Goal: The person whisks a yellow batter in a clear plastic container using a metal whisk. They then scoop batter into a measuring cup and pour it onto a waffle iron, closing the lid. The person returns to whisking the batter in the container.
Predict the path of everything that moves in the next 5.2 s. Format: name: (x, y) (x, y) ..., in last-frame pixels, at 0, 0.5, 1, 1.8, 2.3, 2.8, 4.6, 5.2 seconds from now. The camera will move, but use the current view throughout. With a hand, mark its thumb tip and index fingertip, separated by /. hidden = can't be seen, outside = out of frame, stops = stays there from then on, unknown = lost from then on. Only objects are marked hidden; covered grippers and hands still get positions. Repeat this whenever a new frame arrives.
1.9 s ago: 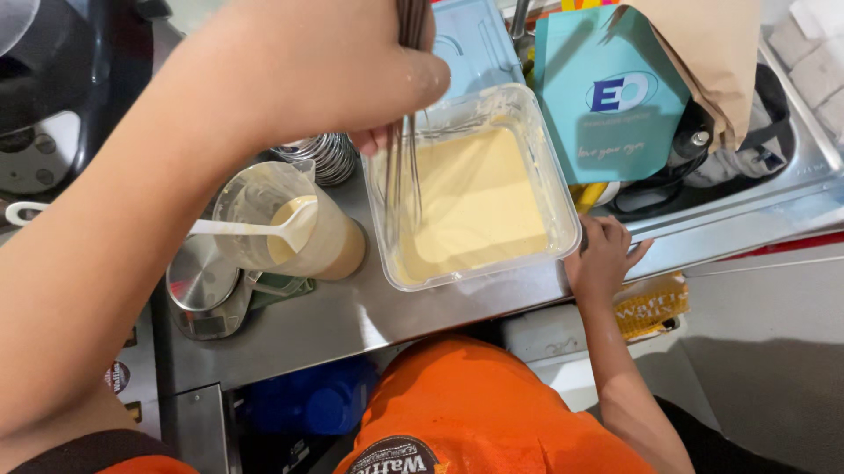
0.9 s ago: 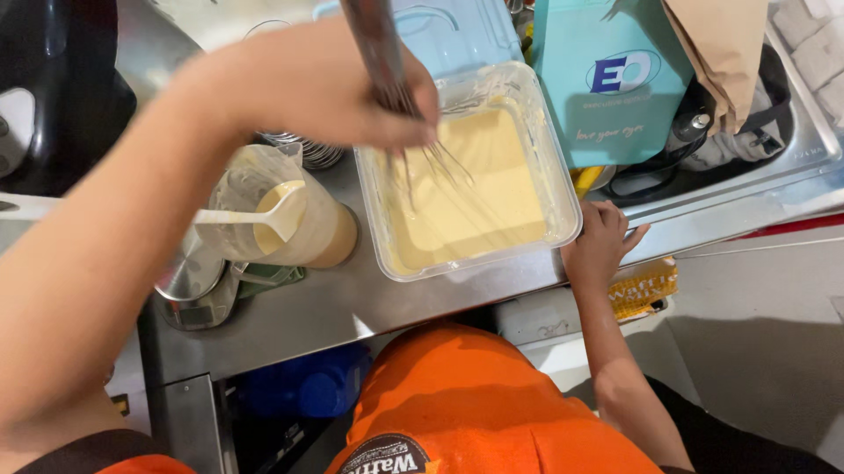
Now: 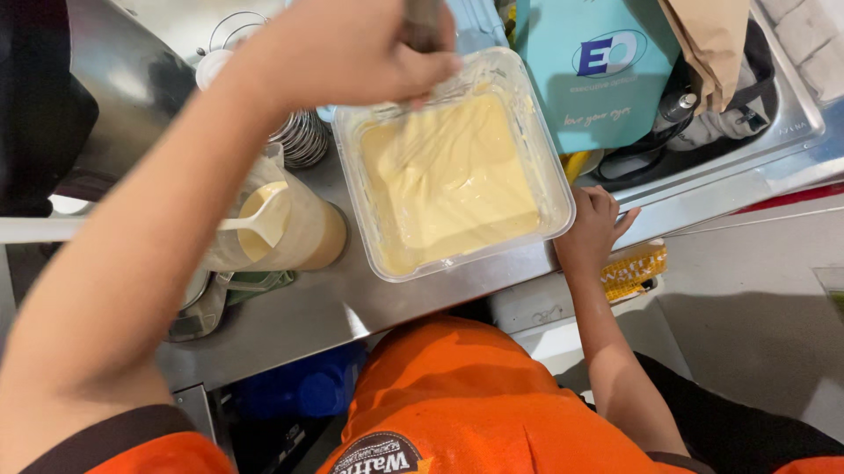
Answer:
metal wire whisk: (422, 59) (453, 117) (443, 88) (459, 102) (461, 66) (446, 98) (418, 45) (441, 59)
left hand: (458, 78)/(450, 75) (485, 138)/(471, 141) (471, 107)/(459, 109) (496, 122)/(483, 116) (490, 78)/(474, 74) (463, 112)/(454, 114) outside/(428, 25) (475, 37)/(458, 62)

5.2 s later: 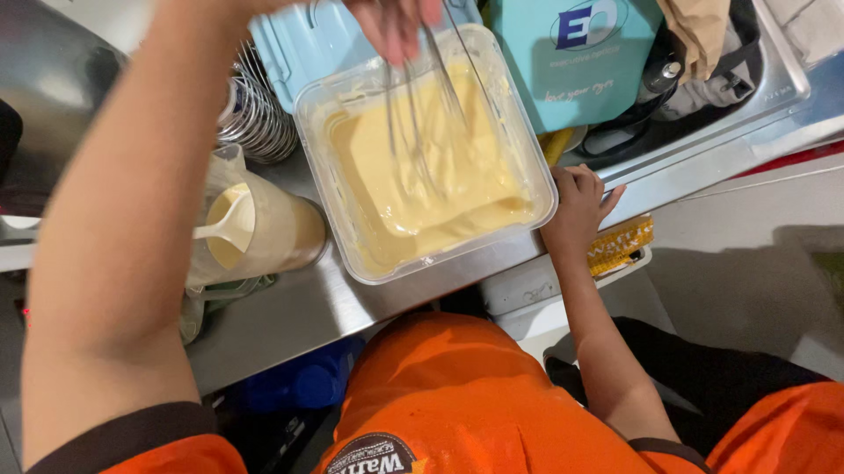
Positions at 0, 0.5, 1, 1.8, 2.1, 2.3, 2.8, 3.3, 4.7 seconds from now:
metal wire whisk: (411, 46) (389, 100) (386, 126) (388, 82) (418, 98) (397, 78) (384, 101) (349, 99) (418, 85)
left hand: (446, 19)/(430, 48) (428, 115)/(415, 144) (421, 129)/(408, 161) (414, 44)/(417, 88) (452, 74)/(428, 114) (429, 51)/(436, 96) (419, 84)/(424, 128) (407, 77)/(408, 124) (466, 40)/(471, 35)

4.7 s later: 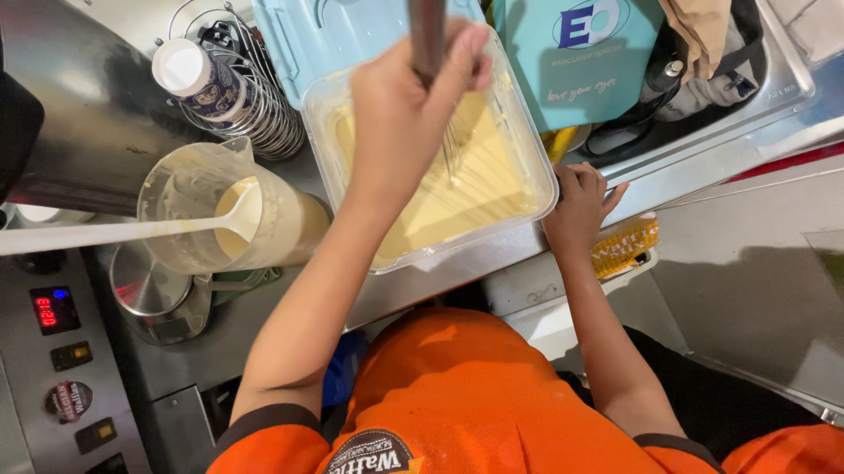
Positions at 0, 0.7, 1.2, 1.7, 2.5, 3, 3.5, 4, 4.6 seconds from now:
metal wire whisk: (430, 79) (428, 84) (436, 72) (450, 82) (437, 78) (441, 81) (453, 74) (440, 84) (439, 82)
left hand: (478, 35)/(482, 31) (472, 35)/(477, 48) (479, 58)/(457, 36) (469, 119)/(445, 58) (437, 133)/(431, 139) (435, 114)/(429, 126) (448, 119)/(440, 128) (436, 109)/(421, 114) (453, 124)/(431, 134)
right hand: (545, 184)/(552, 169) (547, 184)/(553, 171) (585, 159)/(586, 141) (433, 49)/(419, 14) (428, 14)/(409, 10) (435, 26)/(416, 22) (455, 21)/(454, 39) (441, 42)/(411, 54) (455, 43)/(442, 29)

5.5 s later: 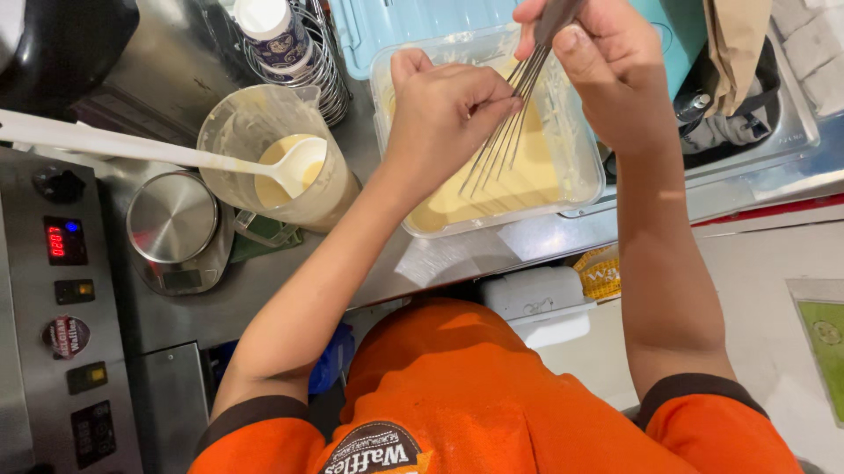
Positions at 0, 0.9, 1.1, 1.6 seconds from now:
left hand: (520, 104)/(499, 114) (518, 91)/(496, 84) (519, 85)/(505, 92) (528, 64)/(524, 48)
right hand: (561, 29)/(534, 20) (541, 30)/(542, 17) (534, 40)/(529, 31) (550, 17)/(533, 9)

